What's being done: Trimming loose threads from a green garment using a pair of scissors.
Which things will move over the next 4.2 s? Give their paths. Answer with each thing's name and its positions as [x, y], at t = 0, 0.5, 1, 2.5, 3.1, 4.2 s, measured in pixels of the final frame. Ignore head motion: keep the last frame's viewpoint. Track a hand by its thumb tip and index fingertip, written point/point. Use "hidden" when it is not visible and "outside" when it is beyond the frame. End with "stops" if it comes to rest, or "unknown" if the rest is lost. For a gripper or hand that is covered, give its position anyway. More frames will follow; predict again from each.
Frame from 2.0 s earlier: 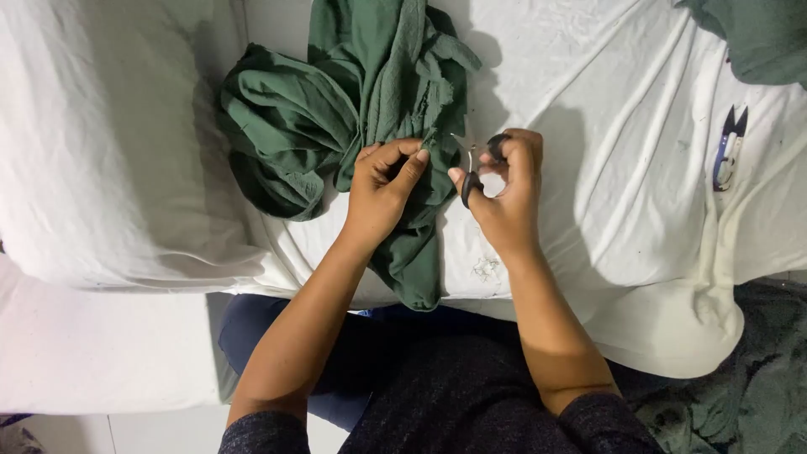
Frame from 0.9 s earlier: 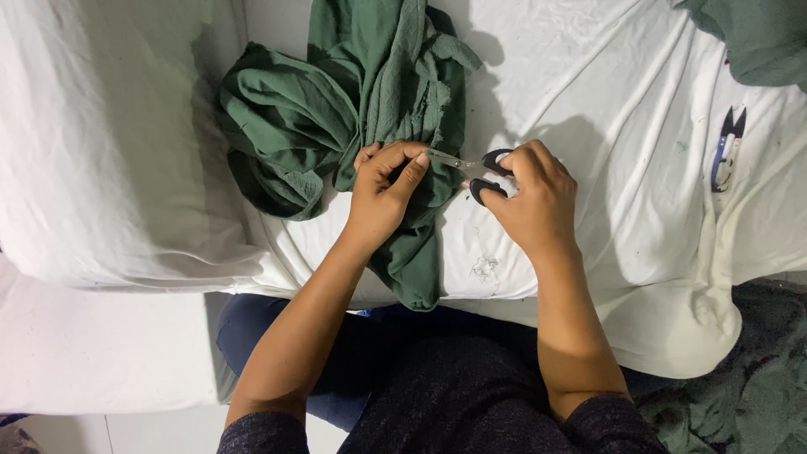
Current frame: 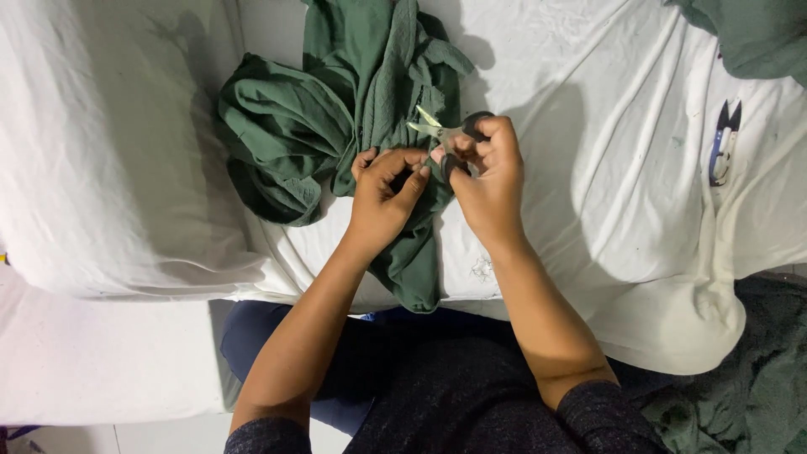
black-handled scissors: [451, 136] [464, 139] [519, 155] [464, 167] [473, 202] [429, 189]
left hand: [425, 167]/[431, 163] [421, 173]/[429, 158] [420, 171]/[432, 155] [424, 174]/[437, 135] [399, 148]/[398, 146] [401, 153]/[403, 155]
right hand: [435, 150]/[468, 138] [443, 140]/[480, 130] [479, 141]/[517, 142] [437, 175]/[472, 160] [453, 207]/[447, 222] [419, 197]/[426, 234]

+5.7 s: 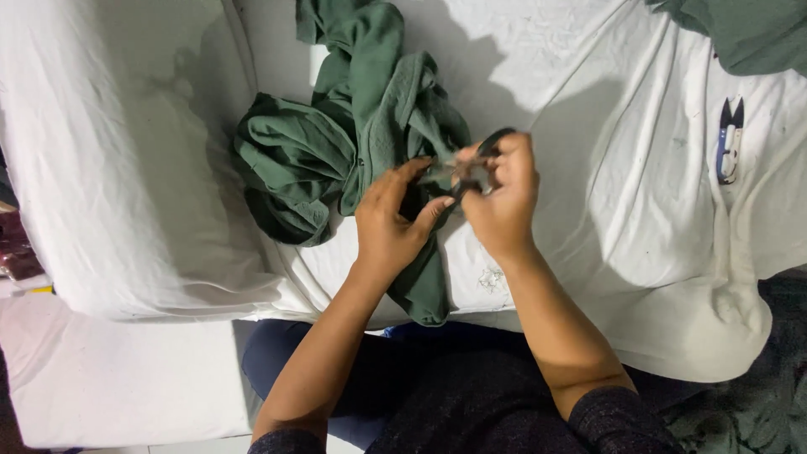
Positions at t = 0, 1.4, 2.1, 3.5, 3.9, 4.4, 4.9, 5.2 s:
black-handled scissors: [469, 169] [492, 178] [426, 155] [505, 147] [407, 182] [500, 157] [439, 141] [437, 139]
left hand: [453, 197]/[426, 159] [397, 174]/[407, 191] [396, 177]/[408, 204] [389, 168]/[397, 213] [400, 166]/[403, 220] [389, 168]/[399, 211] [410, 189]/[426, 193] [404, 180]/[418, 201]
right hand: [452, 164]/[477, 152] [446, 170]/[488, 162] [411, 169]/[442, 146] [471, 140]/[503, 139] [417, 175]/[428, 166] [479, 153]/[499, 154] [414, 158]/[442, 142] [410, 154]/[437, 138]

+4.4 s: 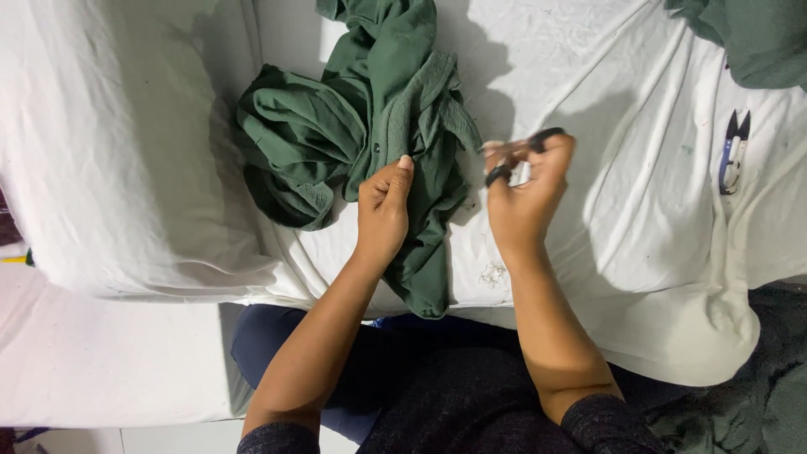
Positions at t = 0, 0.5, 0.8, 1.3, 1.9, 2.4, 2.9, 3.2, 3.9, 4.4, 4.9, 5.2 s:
black-handled scissors: [520, 151] [456, 131] [455, 129] [423, 161] [476, 162] [434, 197] [424, 218] [425, 223] [499, 164] [484, 123] [429, 125] [475, 130]
left hand: [401, 156]/[408, 201] [421, 179]/[438, 185] [416, 170]/[429, 192] [412, 173]/[403, 209] [403, 173]/[391, 198] [404, 178]/[392, 201] [404, 177]/[393, 198] [403, 174]/[404, 194] [433, 174]/[431, 157] [412, 190]/[409, 191] [431, 166]/[426, 170] [410, 165]/[413, 174]
right hand: [497, 146]/[519, 148] [429, 147]/[460, 132] [425, 142]/[455, 128] [412, 164]/[437, 145] [438, 166]/[467, 155] [432, 179]/[431, 178] [417, 205]/[429, 193] [417, 203]/[425, 201] [468, 153]/[501, 143] [446, 128]/[492, 119] [399, 137]/[421, 98] [454, 134]/[484, 112]

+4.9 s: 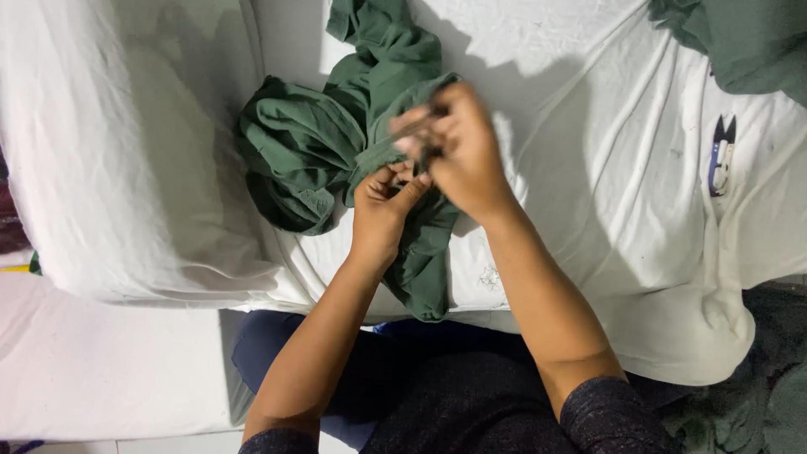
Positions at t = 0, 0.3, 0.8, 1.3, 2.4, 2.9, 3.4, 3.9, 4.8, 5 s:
black-handled scissors: [426, 130] [470, 135] [457, 161] [439, 185] [470, 195] [457, 208] [453, 214] [450, 220] [448, 206] [448, 208]
left hand: [429, 171]/[424, 174] [408, 170]/[411, 179] [394, 171]/[401, 194] [397, 181]/[409, 170] [401, 175]/[356, 152] [401, 165]/[402, 161] [404, 170]/[393, 159] [393, 169]/[399, 172] [383, 177]/[389, 186] [385, 176]/[389, 186]
right hand: [397, 142]/[418, 105] [450, 139]/[478, 118] [437, 156]/[463, 136] [417, 166]/[434, 163] [442, 222]/[481, 170] [443, 231]/[451, 220] [456, 227]/[446, 245] [454, 230]/[446, 251] [453, 213]/[442, 240] [452, 215]/[444, 241]

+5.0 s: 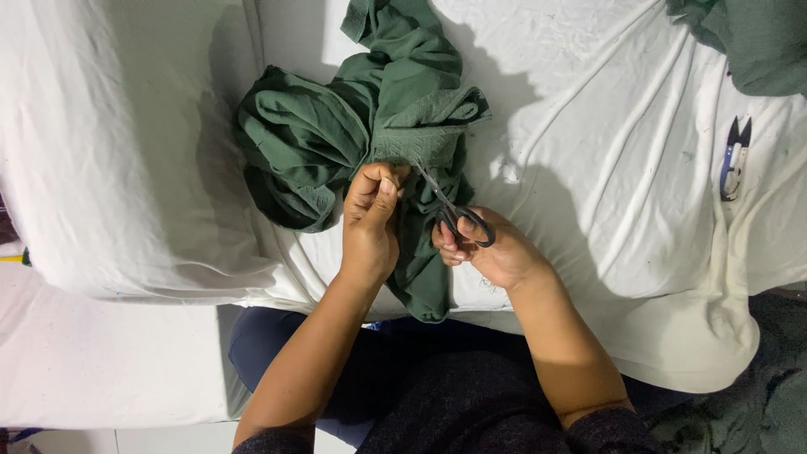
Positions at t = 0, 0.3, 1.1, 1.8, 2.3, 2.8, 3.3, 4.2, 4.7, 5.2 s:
black-handled scissors: [451, 209] [450, 213] [415, 169] [495, 149] [447, 152] [432, 167] [457, 216] [449, 214] [453, 222] [450, 221]
left hand: [387, 177]/[391, 186] [384, 177]/[386, 188] [403, 162]/[368, 140] [394, 168]/[357, 141] [413, 166]/[415, 153] [426, 174]/[419, 167] [411, 163]/[415, 165] [413, 167]/[413, 170] [408, 167]/[411, 171] [405, 166]/[408, 170]
right hand: [456, 218]/[446, 243] [455, 227]/[449, 246] [426, 161]/[434, 153] [460, 145]/[498, 134] [423, 163]/[459, 139] [426, 168]/[444, 155] [447, 226]/[443, 248] [439, 219]/[445, 249] [449, 224]/[445, 259] [445, 226]/[446, 260]

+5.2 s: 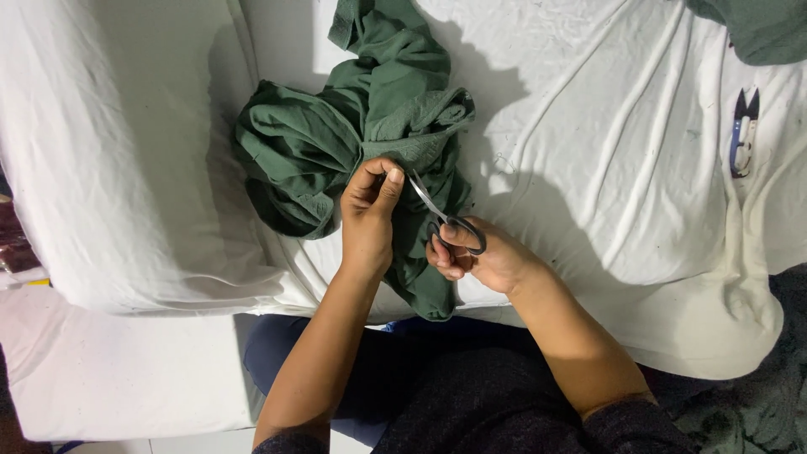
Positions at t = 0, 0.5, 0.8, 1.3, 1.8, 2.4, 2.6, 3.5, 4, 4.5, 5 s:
black-handled scissors: [445, 219] [441, 214] [510, 169] [524, 166] [479, 127] [460, 111] [479, 101] [485, 146] [547, 159] [539, 171] [504, 182]
left hand: [395, 168]/[398, 172] [397, 171]/[400, 176] [375, 181]/[373, 191] [403, 177]/[400, 151] [392, 184]/[395, 177] [381, 198]/[394, 148] [406, 188]/[395, 201] [412, 218]/[394, 146] [383, 166]/[378, 151] [399, 194]/[390, 166] [409, 210]/[402, 169]
right hand: [439, 224]/[444, 258] [438, 220]/[444, 252] [465, 183]/[487, 167] [481, 158]/[517, 151] [450, 144]/[487, 110] [439, 139]/[458, 101] [463, 135]/[471, 92] [443, 148]/[477, 131] [491, 151]/[536, 146] [493, 157]/[533, 155] [463, 181]/[497, 167]

